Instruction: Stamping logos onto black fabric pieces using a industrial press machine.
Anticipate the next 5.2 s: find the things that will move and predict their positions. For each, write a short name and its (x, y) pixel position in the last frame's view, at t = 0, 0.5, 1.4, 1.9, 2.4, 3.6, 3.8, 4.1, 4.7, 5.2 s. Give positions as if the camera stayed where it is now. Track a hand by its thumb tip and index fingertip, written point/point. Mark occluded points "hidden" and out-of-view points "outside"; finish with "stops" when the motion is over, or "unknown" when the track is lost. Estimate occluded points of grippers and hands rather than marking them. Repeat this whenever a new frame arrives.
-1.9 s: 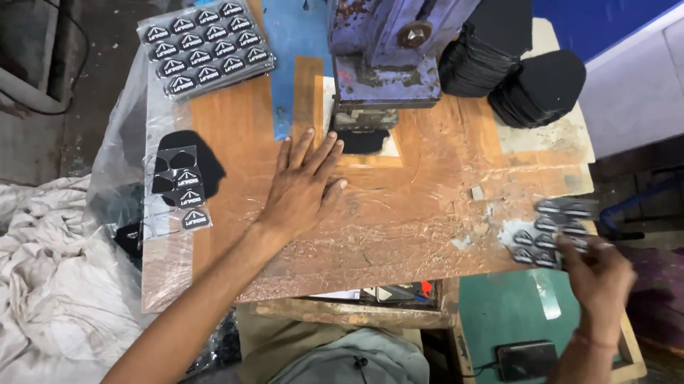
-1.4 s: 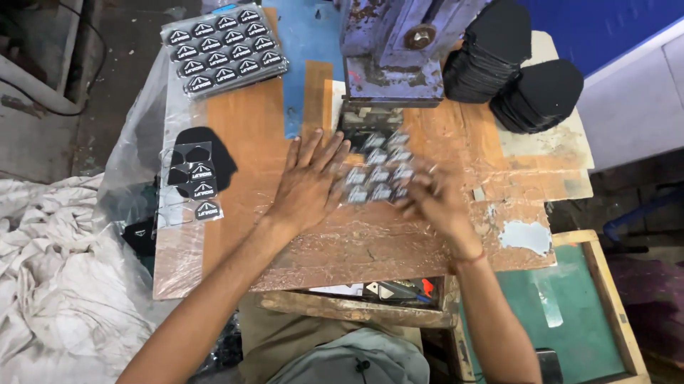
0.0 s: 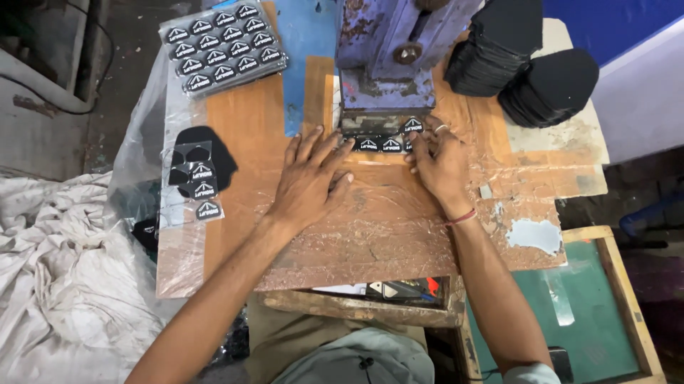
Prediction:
clear transfer sheet with few logos: (191, 183) (155, 208) (373, 208) (467, 207) (501, 212) (503, 211) (503, 211) (503, 211) (539, 227) (296, 149)
clear transfer sheet with many logos: (387, 137) (392, 131) (392, 131) (392, 131) (390, 134) (215, 179) stops
black fabric piece: (205, 161) (153, 182) (333, 196) hidden hidden hidden hidden hidden hidden hidden
black fabric piece: (372, 143) (372, 143) (372, 143) (372, 143) (373, 136) (193, 178) stops
left hand: (348, 175)/(347, 139) (170, 190)/(147, 171) (337, 185)/(338, 169) (118, 207)/(92, 197) (367, 133)/(333, 78) (353, 173)/(340, 129) (354, 176)/(344, 136) (355, 174)/(349, 135) (354, 177)/(348, 138) (351, 179)/(353, 151)
right hand: (414, 133)/(422, 115) (452, 231)/(449, 219) (363, 309)/(362, 304) (510, 194)/(522, 178) (554, 193)/(578, 179) (376, 185)/(386, 140) (382, 178)/(388, 140) (383, 172)/(387, 141) (566, 246)/(579, 246) (349, 151)/(341, 139)

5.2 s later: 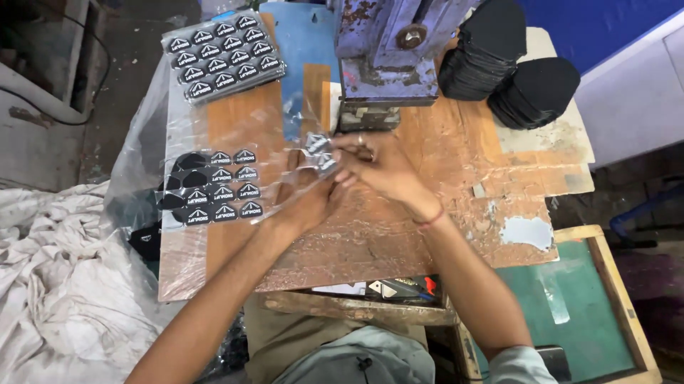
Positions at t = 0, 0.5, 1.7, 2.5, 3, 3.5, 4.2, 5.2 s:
clear transfer sheet with few logos: (294, 155) (342, 141) (331, 134) (326, 128) (326, 128) (326, 128) (326, 128) (186, 209)
clear transfer sheet with many logos: (213, 188) (213, 188) (213, 188) (213, 188) (303, 228) (362, 255) (462, 201) (486, 224)
black fabric piece: (366, 137) (366, 137) (366, 137) (366, 137) (366, 137) (366, 137) (366, 137) (213, 204)
left hand: (347, 185)/(348, 157) (349, 179)/(344, 144) (343, 173)/(341, 140) (222, 187)/(185, 164) unknown
right hand: (346, 156)/(338, 145) (387, 152)/(386, 143) (373, 151)/(375, 143) (430, 212)/(427, 204) unknown

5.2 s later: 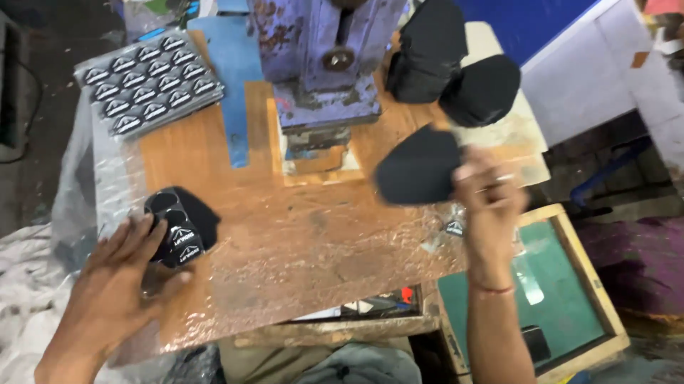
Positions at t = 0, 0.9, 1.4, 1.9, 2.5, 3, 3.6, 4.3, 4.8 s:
clear transfer sheet with few logos: (160, 229) (142, 225) stops
clear transfer sheet with many logos: (457, 227) (457, 227) (457, 227) (457, 227) (496, 224) (316, 181) (271, 244) (331, 130) (336, 135)
black fabric piece: (186, 224) (172, 216) stops
black fabric piece: (419, 167) (330, 210) (315, 152) stops
left hand: (186, 267)/(171, 216) (271, 231)/(248, 191) (307, 191)/(296, 153) (309, 190)/(297, 152) (307, 195)/(299, 158) (305, 195)/(298, 156) (304, 195)/(299, 159) (308, 192)/(299, 155) (310, 191)/(298, 152)
right hand: (466, 169)/(474, 151) (338, 279)/(345, 237) (335, 198)/(337, 152) (334, 182)/(335, 155) (524, 233)/(532, 229) (359, 171)/(354, 151) (351, 236)/(345, 172) (365, 118)/(369, 113) (369, 122)/(374, 121)

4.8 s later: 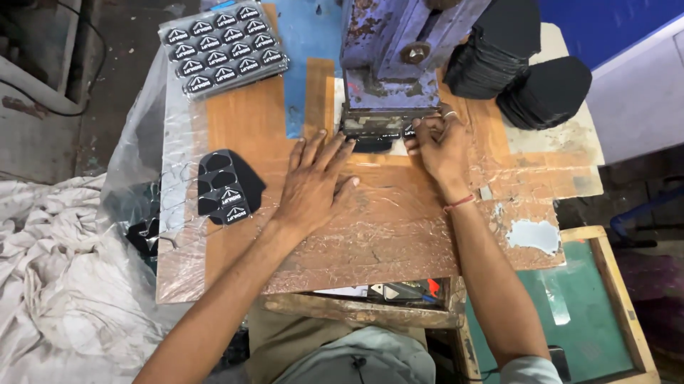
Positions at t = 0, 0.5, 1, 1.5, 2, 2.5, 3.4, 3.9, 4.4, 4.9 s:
clear transfer sheet with few logos: (204, 192) (204, 192) (204, 192) (220, 210) (303, 234) (382, 224) (478, 211) (483, 216) (489, 222) (497, 230)
clear transfer sheet with many logos: (387, 130) (387, 132) (384, 133) (400, 135) (400, 135) (400, 135) (400, 135) (382, 117) (293, 195) (235, 166)
black fabric piece: (232, 186) (232, 186) (232, 186) (238, 204) (317, 211) (322, 213) hidden hidden hidden hidden
black fabric piece: (372, 144) (372, 144) (372, 144) (372, 144) (372, 144) (372, 144) (372, 144) (364, 119) (265, 205) (205, 180)
left hand: (356, 182)/(348, 143) (355, 181)/(347, 141) (351, 187)/(344, 148) (231, 192)/(213, 158) (313, 208)/(306, 200) (325, 188)/(306, 204) (184, 171)/(175, 164) (369, 133)/(337, 78) (277, 209)/(244, 165) (212, 181)/(184, 150)
right hand: (416, 121)/(421, 120) (414, 122)/(418, 111) (412, 128)/(419, 111) (451, 223)/(450, 214) (331, 216)/(330, 195) (393, 339)/(390, 333) (521, 203)/(526, 191) unknown

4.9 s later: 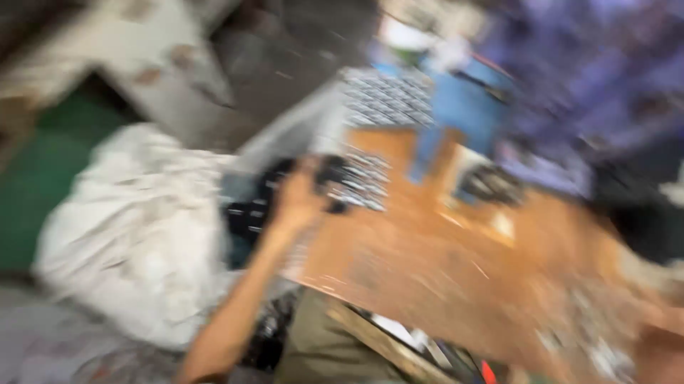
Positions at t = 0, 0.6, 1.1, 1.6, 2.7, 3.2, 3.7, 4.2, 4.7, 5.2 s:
clear transfer sheet with few logos: (582, 331) (593, 325) (593, 325) (602, 363) (445, 189) (449, 186) (439, 177) stops
clear transfer sheet with many logos: (355, 181) (330, 176) (330, 176) (330, 176) (330, 176) (330, 176) (330, 176) (330, 176) (330, 176) (373, 245)
black fabric piece: (329, 183) (309, 186) (309, 186) (309, 186) (309, 186) (309, 186) (309, 186) (309, 186) (309, 186) (352, 247)
left hand: (333, 186)/(324, 156) (448, 238)/(454, 200) (448, 246)/(449, 205) (446, 245)/(450, 208) (451, 248)/(448, 209) (450, 249)/(450, 207) (451, 247)/(454, 204) (452, 247)/(455, 204) (416, 222)/(405, 182) (356, 269)/(352, 235)
right hand: (472, 280)/(485, 245) (463, 256)/(486, 222) (468, 249)/(488, 218) outside (480, 212)/(484, 218) (486, 232)/(496, 224) (468, 244)/(486, 221) (469, 245)/(490, 218) (489, 285)/(501, 258) (459, 305)/(485, 260)

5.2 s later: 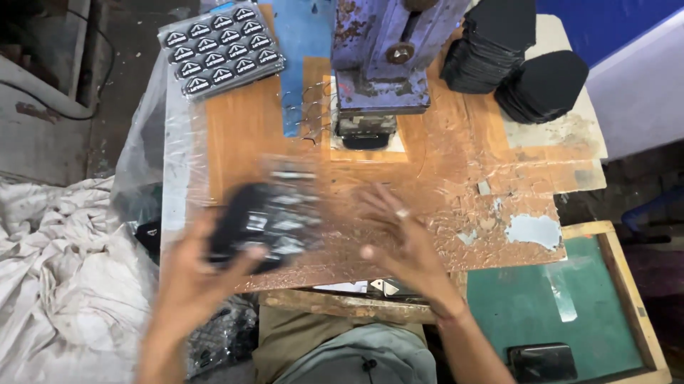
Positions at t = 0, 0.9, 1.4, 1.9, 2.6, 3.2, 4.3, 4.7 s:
clear transfer sheet with few logos: (317, 112) (317, 112) (318, 155) (319, 199) (201, 176) stops
clear transfer sheet with many logos: (273, 213) (471, 191) (475, 190) (506, 206) (506, 206) (506, 206) (364, 161) (366, 162)
black fabric piece: (248, 226) (214, 202) hidden hidden hidden hidden hidden hidden
black fabric piece: (366, 141) (366, 141) (366, 141) (347, 208) (227, 175) stops
black fabric piece: hidden hidden hidden (559, 78) (358, 135) (361, 139) stops
left hand: (258, 248)/(242, 215) (211, 217)/(167, 176) (315, 163)/(277, 104) (306, 222)/(327, 189) (342, 172)/(330, 127) (347, 173)/(340, 135) (334, 181)/(339, 140) (333, 169)/(342, 141)
right hand: (366, 241)/(379, 186) (489, 198)/(502, 185) (512, 189)/(523, 174) (555, 106)/(566, 98) (371, 187)/(381, 140) (368, 176)/(380, 141) (394, 158)/(399, 132) (394, 154)/(401, 134)

